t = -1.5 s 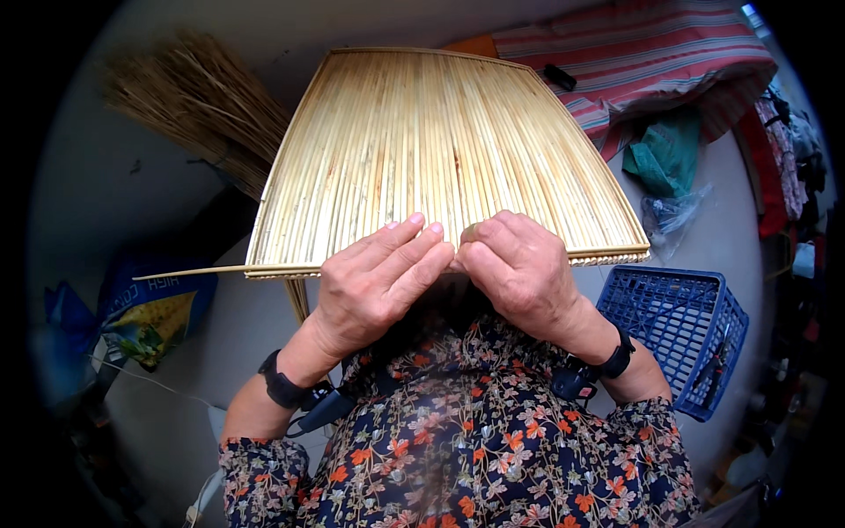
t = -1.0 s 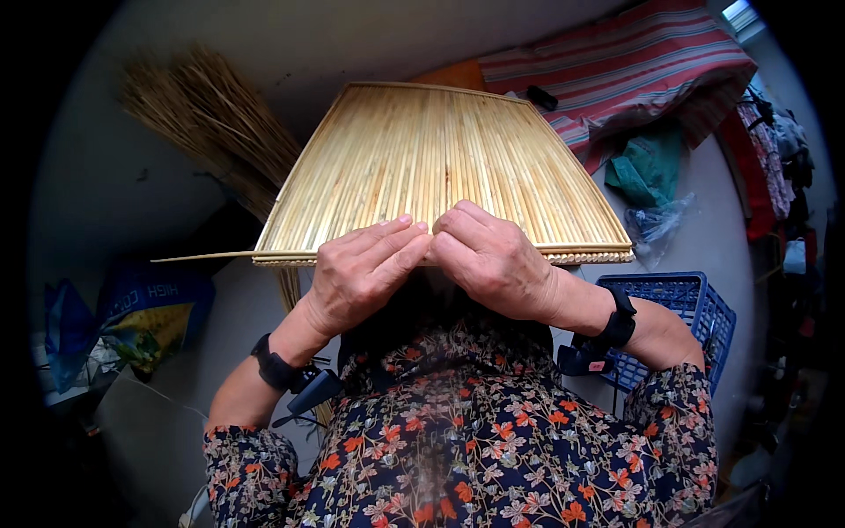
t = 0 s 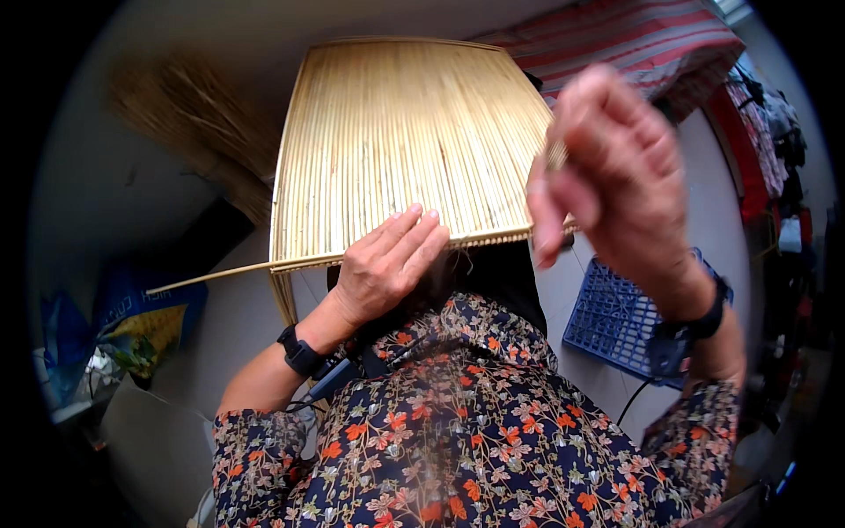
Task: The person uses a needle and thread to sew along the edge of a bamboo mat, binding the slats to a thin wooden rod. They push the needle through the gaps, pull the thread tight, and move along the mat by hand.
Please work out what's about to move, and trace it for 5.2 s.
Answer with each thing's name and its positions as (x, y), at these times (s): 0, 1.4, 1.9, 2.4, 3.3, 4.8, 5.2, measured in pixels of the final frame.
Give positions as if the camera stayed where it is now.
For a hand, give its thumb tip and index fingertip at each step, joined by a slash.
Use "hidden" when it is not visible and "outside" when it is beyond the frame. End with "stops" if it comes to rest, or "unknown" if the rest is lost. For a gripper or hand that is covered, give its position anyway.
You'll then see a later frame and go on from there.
bamboo slat mat with edge rod: (412, 143) (414, 138) (422, 138) (431, 139) (430, 142) (426, 140) (421, 137)
sewing needle with white thread: (552, 165) (479, 230) (474, 216) (605, 269) (479, 228) (472, 225) (471, 224)
left hand: (426, 249)/(440, 227) (430, 223)/(448, 198) (431, 224)/(447, 200) (420, 214)/(438, 191) (429, 228)/(440, 207) (435, 232)/(445, 208) (433, 234)/(444, 209)
right hand: (579, 102)/(558, 137) (489, 251)/(490, 250) (491, 210)/(480, 217) (632, 272)/(622, 258) (485, 237)/(491, 229) (479, 238)/(479, 225) (481, 239)/(479, 228)

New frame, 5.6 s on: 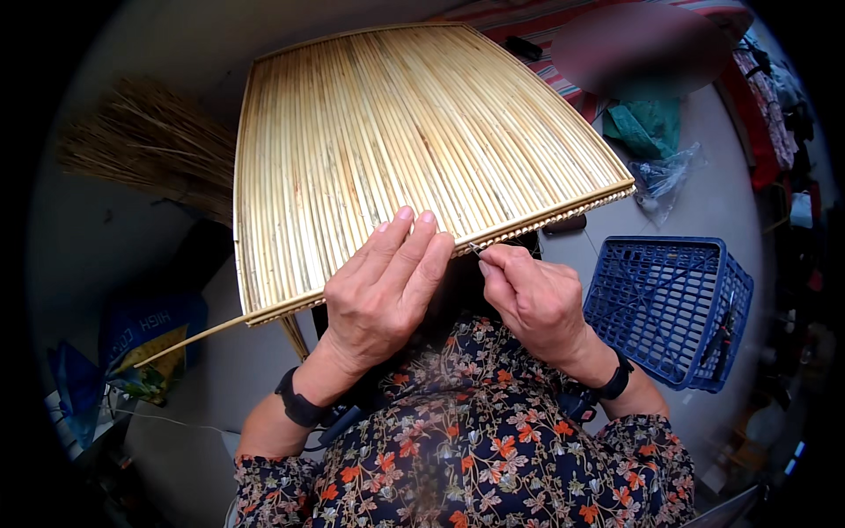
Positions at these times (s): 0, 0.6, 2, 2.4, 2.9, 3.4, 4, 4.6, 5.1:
bamboo slat mat with edge rod: (400, 145) (401, 143) (401, 176) (402, 177) (409, 192) (413, 206) (413, 218) (403, 224) (366, 217)
sewing needle with white thread: (477, 252) hidden (439, 281) (433, 243) (458, 274) (464, 303) (463, 322) (442, 323) (433, 298)
left hand: (430, 261)/(441, 231) (430, 260)/(440, 232) (412, 298)/(424, 281) (414, 297)/(421, 281) (412, 311)/(413, 302) (411, 322)/(407, 323) (412, 336)/(408, 341) (408, 336)/(406, 326) (398, 308)/(401, 293)
right hand: (482, 267)/(485, 255) (466, 234)/(478, 225) (458, 279)/(447, 270) (442, 243)/(446, 233) (475, 273)/(472, 260) (490, 301)/(484, 293) (500, 341)/(480, 319) (476, 344)/(483, 329) (454, 289)/(455, 275)

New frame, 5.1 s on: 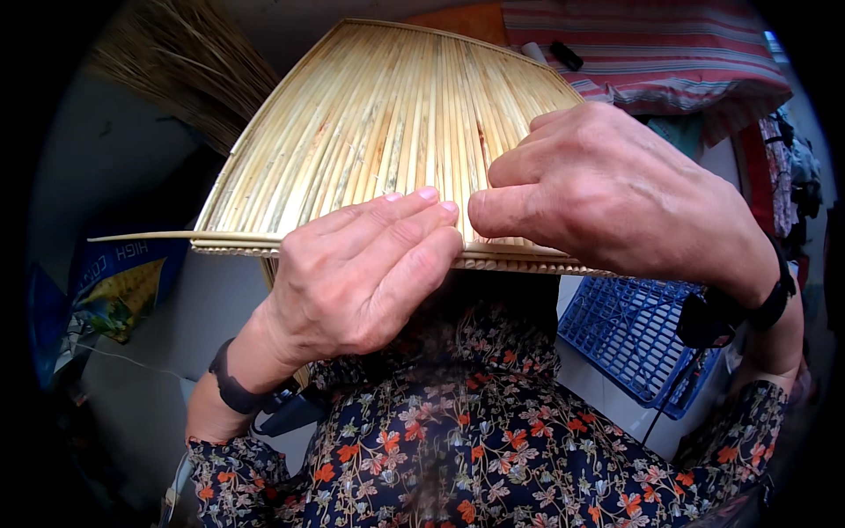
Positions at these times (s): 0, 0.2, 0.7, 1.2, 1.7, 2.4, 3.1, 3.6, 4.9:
bamboo slat mat with edge rod: (416, 135) (416, 130) (416, 116) (412, 109) (412, 111) (432, 167) (318, 122) (357, 139) (353, 160)
sewing needle with white thread: (486, 240) (486, 234) hidden hidden hidden hidden hidden (473, 239) (397, 279)
left hand: (431, 251)/(439, 231) (438, 249)/(445, 229) (437, 244)/(441, 227) (433, 233)/(436, 219) (424, 235)/(427, 219) (400, 125)/(422, 88) (345, 259)/(362, 237) (363, 276)/(367, 253) (335, 288)/(337, 270)
right hand: (513, 233)/(519, 215) (516, 220)/(524, 207) (479, 244)/(489, 225) (497, 218)/(502, 205) (473, 228)/(484, 215) (492, 108)/(490, 123) (473, 232)/(460, 225) (524, 227)/(522, 212) (460, 279)/(467, 258)

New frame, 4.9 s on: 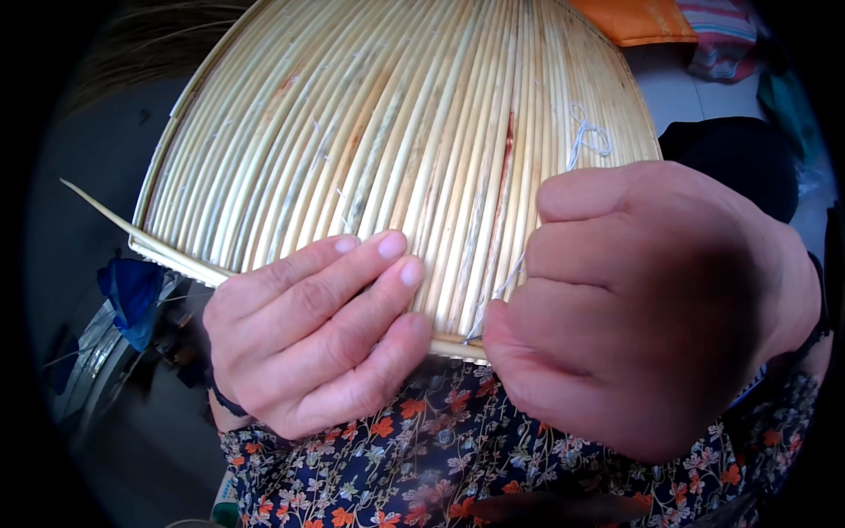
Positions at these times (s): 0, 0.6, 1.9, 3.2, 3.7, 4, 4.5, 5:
bamboo slat mat with edge rod: (416, 145) (355, 193) (472, 231) (481, 268) (345, 100) (352, 120) (383, 148) (404, 144)
sewing needle with white thread: (475, 337) (490, 320) hidden (560, 205) (573, 181) (582, 166) (596, 137) (475, 296)
left hand: (408, 330)/(409, 314) (400, 311)/(407, 289) (451, 186)/(434, 158) (444, 223)/(426, 213) (417, 232)/(439, 206) (413, 244)/(421, 217) (409, 273)/(413, 255) (398, 286)/(406, 269)
right hand: (550, 338)/(561, 324) (562, 312)/(503, 316) (601, 179)/(565, 169) (599, 198)/(602, 191) (556, 243)/(538, 223) (521, 257)/(506, 241) (645, 170)/(635, 154) (543, 298)/(519, 287)

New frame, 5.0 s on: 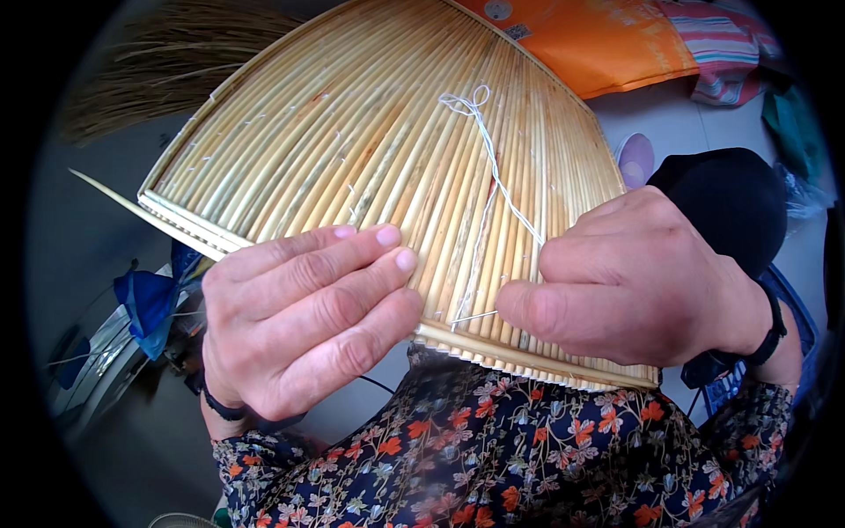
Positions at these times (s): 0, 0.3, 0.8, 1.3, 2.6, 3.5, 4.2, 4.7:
bamboo slat mat with edge rod: (403, 158) (418, 152) (422, 158) (401, 141) (462, 302) (463, 135) (429, 255) (301, 141)
sewing needle with white thread: (477, 315) (481, 324) (476, 336) (471, 329) hidden hidden hidden (440, 232)
left hand: (396, 305)/(405, 287) (408, 323)/(406, 296) (379, 339)/(400, 310) (392, 326)/(402, 292) (392, 242)/(383, 232) (470, 108)/(541, 41) (402, 233)/(392, 199) (321, 254)/(321, 222)
right hand: (548, 315)/(522, 304) (560, 320)/(532, 305) (555, 349)/(524, 330) (575, 362)/(533, 328) (565, 250)/(532, 248) (605, 65)/(603, 68) (587, 104)/(585, 94) (521, 203)/(466, 189)

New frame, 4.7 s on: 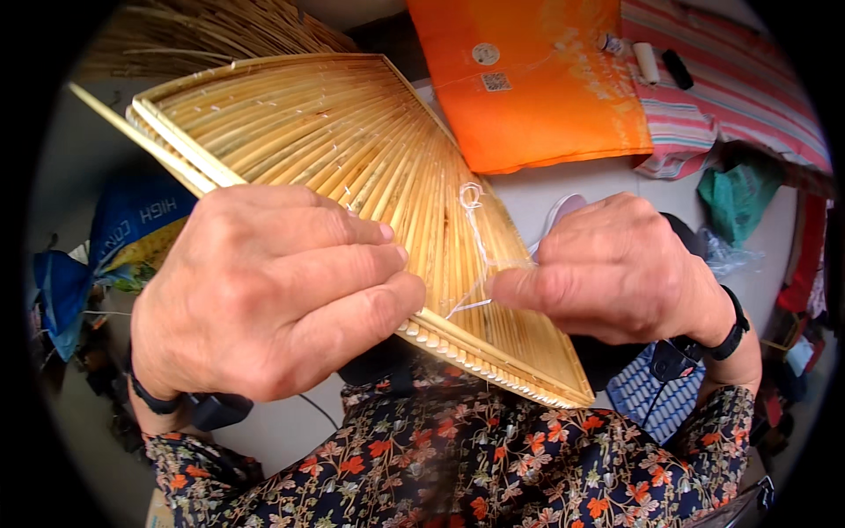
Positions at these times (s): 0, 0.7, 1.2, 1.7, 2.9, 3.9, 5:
bamboo slat mat with edge rod: (383, 185) (395, 177) (386, 185) (464, 311) (399, 202) (383, 199) (459, 330)
sewing needle with white thread: (475, 304) (465, 336) (493, 315) (552, 286) (459, 353) (465, 338) (551, 291)
left hand: (378, 299)/(391, 275) (389, 328)/(400, 301) (389, 296)/(419, 278) (456, 274)/(433, 251) (385, 345)/(397, 320) (382, 336)/(404, 307) (459, 303)/(442, 280)
right hand: (533, 299)/(511, 286) (528, 345)/(503, 330) (537, 313)/(506, 310) (569, 291)/(545, 280) (518, 350)/(515, 344) (517, 338)/(494, 330) (565, 302)/(559, 294)

